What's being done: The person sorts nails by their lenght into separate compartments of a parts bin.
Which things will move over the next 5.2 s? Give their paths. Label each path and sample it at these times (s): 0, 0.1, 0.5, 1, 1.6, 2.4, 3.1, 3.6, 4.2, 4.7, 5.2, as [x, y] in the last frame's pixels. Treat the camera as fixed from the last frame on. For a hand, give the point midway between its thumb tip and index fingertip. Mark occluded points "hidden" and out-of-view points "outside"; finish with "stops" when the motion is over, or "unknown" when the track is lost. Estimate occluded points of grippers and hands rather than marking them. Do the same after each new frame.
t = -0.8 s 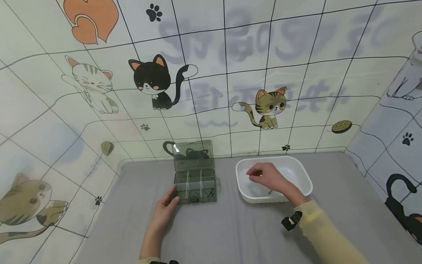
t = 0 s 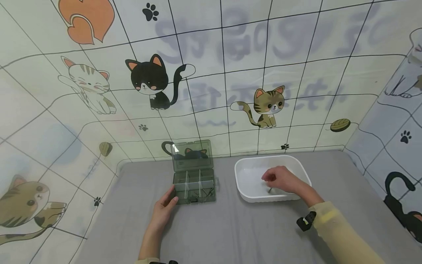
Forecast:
small metal nail: [270, 191] [270, 191] [270, 190] [269, 189] [265, 186] [259, 180] [232, 175] [206, 181] [190, 184] hidden hidden
right hand: [267, 183] [269, 184] [274, 189] [274, 190] [271, 189] [265, 182] [238, 177] [212, 184] [196, 187] [197, 184] [206, 179]

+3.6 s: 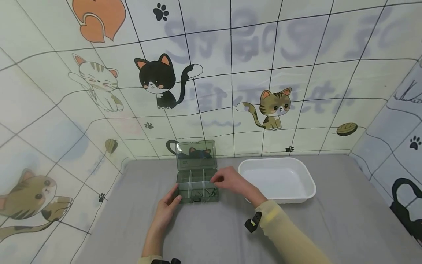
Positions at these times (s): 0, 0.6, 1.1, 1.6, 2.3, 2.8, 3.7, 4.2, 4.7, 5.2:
small metal nail: [210, 181] [195, 183] hidden hidden hidden hidden hidden hidden hidden hidden
left hand: [182, 190] [182, 191] [182, 190] [182, 190] [175, 180] [179, 164] [180, 162] unknown
right hand: [215, 184] [200, 186] [201, 184] [210, 179] [223, 161] [220, 156] [217, 157] [215, 158] [216, 156] [215, 165]

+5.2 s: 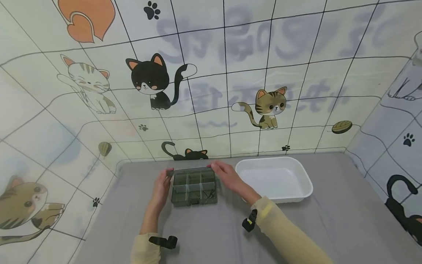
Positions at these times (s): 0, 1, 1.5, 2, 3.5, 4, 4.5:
left hand: [172, 171] [180, 186] [180, 186] [181, 189] [188, 194] stops
right hand: [212, 166] [211, 193] [208, 196] [204, 197] [202, 199] stops

